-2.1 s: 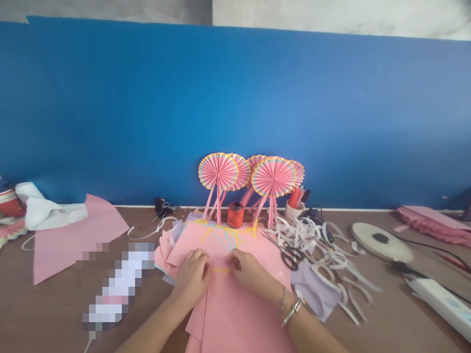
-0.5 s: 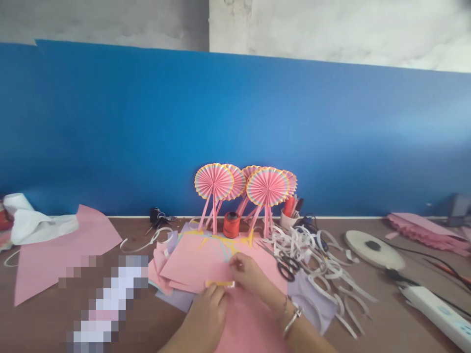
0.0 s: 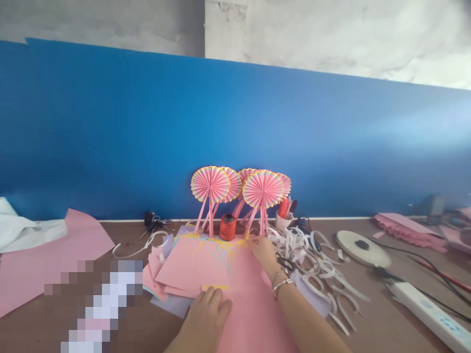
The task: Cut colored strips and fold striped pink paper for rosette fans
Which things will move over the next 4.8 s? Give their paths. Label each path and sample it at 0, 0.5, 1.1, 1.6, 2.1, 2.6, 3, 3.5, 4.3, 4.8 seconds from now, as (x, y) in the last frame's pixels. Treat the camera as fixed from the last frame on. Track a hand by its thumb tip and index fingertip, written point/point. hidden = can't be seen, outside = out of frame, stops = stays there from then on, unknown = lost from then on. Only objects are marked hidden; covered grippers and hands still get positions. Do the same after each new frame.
yellow paper strip: hidden hidden (242, 240) (242, 238) (234, 283) (235, 288) stops
right hand: (250, 242)/(249, 249) (250, 241)/(246, 243) (250, 243)/(246, 244) (251, 247)/(245, 247) (247, 279)/(238, 272) (247, 283)/(243, 278) (246, 283)/(242, 279) (246, 284)/(242, 280) (246, 283)/(242, 280) (249, 286)/(242, 282)

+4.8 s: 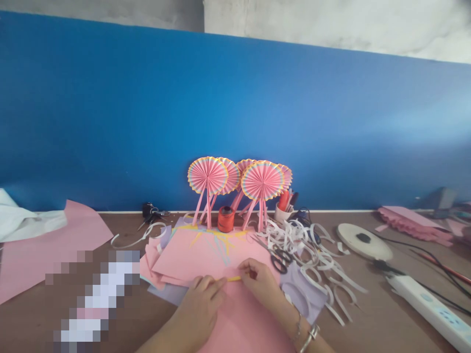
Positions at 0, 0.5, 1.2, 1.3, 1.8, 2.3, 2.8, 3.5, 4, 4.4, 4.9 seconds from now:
yellow paper strip: (233, 279) (233, 280) (234, 280) (234, 280) (234, 280) (228, 281) (225, 284) (220, 283) stops
yellow paper strip: hidden hidden hidden hidden hidden hidden (234, 240) (221, 248) (221, 248) (247, 271) (246, 280)
left hand: (214, 308)/(227, 301) (215, 308)/(227, 302) (214, 309)/(225, 304) (214, 308)/(225, 304) (216, 309)/(216, 304) (230, 329)/(242, 310) (244, 317)/(246, 306) (244, 325)/(248, 307) (242, 326)/(248, 306) (238, 322)/(249, 308) (240, 320)/(251, 309)
right hand: (246, 276)/(239, 273) (249, 278)/(240, 274) (258, 281)/(246, 269) (263, 278)/(250, 267) (237, 245)/(232, 246) (236, 240)/(232, 242) (240, 246)/(233, 246) (233, 246)/(229, 247) (232, 246)/(230, 248) (258, 268)/(251, 268) (258, 276)/(251, 272)

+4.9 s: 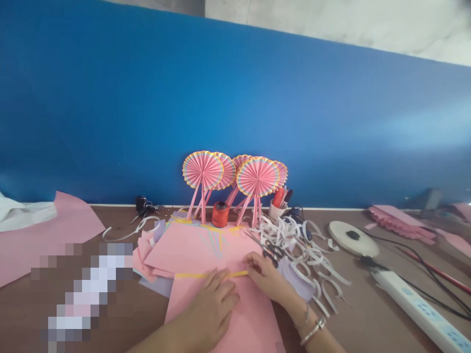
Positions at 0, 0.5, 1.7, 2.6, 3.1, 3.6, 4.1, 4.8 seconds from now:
pink paper sheet: (221, 316) (221, 316) (221, 316) (221, 316) (220, 307) (222, 302) (226, 295) (226, 293)
yellow paper strip: (188, 277) (188, 277) (188, 277) (188, 277) (182, 275) (181, 277) (177, 295) hidden
yellow paper strip: (238, 274) (238, 274) (239, 275) (241, 275) (234, 270) (238, 262) (242, 256) hidden
left hand: (230, 311)/(241, 301) (227, 311)/(242, 301) (232, 312)/(241, 302) (222, 312)/(241, 300) (213, 281)/(224, 261) (215, 282)/(226, 262) (235, 259)/(237, 266) (236, 262)/(241, 267)
right hand: (250, 270)/(244, 267) (250, 270)/(244, 268) (254, 271)/(247, 270) (255, 277)/(250, 277) (250, 271)/(247, 270) (254, 270)/(243, 256) (264, 256)/(256, 250) (250, 258)/(244, 251)

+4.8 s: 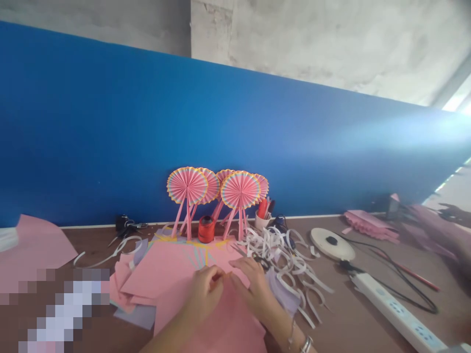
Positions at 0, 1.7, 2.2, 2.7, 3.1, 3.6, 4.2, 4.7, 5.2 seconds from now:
pink paper sheet: (210, 314) (219, 282) (212, 301) (213, 309) (214, 310) (208, 315) (208, 315) (206, 320) (214, 303)
yellow paper strip: hidden (200, 328) (180, 333) hidden hidden hidden hidden hidden (192, 349)
yellow paper strip: hidden (192, 288) (208, 345) hidden hidden hidden hidden hidden (222, 342)
yellow paper strip: hidden (185, 258) hidden hidden hidden hidden hidden hidden (245, 338)
right hand: (235, 273)/(229, 266) (236, 286)/(231, 272) (247, 286)/(233, 268) (244, 263)/(242, 266) (222, 254)/(218, 258) (211, 247)/(209, 251) (206, 256)/(207, 256) (201, 256)/(200, 255) (214, 255)/(208, 257)

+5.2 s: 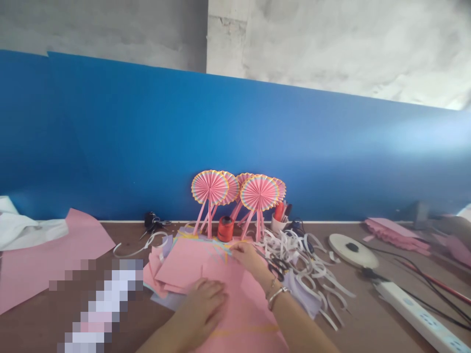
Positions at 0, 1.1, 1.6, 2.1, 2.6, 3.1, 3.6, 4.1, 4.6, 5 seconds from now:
yellow paper strip: (248, 330) (241, 310) stops
yellow paper strip: (270, 329) (263, 316) stops
light blue paper strip: (223, 248) (215, 268) (218, 308) (217, 323) (216, 326) (217, 325) (217, 326) (220, 324) (225, 314) (225, 314)
left hand: (221, 311)/(233, 299) (205, 265)/(205, 272) (200, 306)/(200, 314) (195, 320)/(198, 326) (193, 322)/(196, 329) (193, 322)/(195, 331) (193, 324)/(196, 331) (187, 327)/(199, 318) (228, 349)/(233, 340) (226, 348)/(233, 334)
right hand: (234, 253)/(229, 254) (224, 268)/(220, 270) (238, 308)/(229, 306) (241, 321)/(228, 317) (242, 325)/(228, 315) (242, 326)/(228, 315) (242, 328)/(228, 315) (249, 328)/(235, 312) (247, 280)/(241, 284) (246, 258)/(245, 259)

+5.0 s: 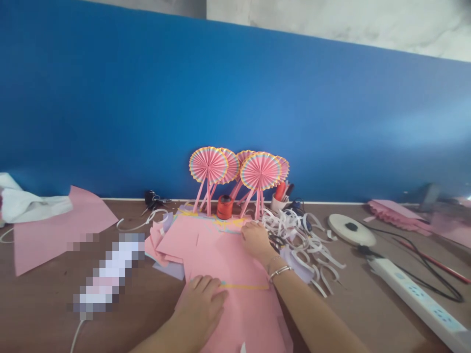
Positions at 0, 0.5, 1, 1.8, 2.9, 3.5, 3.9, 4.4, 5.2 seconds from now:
light blue paper strip: (234, 231) (235, 230) (241, 225) (231, 240) (230, 271) stops
left hand: (222, 309)/(228, 298) (222, 306)/(226, 290) (223, 304)/(226, 289) (216, 297)/(224, 290) (217, 294)/(220, 294) (215, 294)/(220, 294) (216, 293)/(222, 290) (216, 293)/(221, 292) (218, 294)/(223, 288)
right hand: (245, 235)/(243, 236) (244, 234)/(242, 233) (243, 228)/(243, 226) (243, 248)/(235, 249) (245, 268)/(250, 276) stops

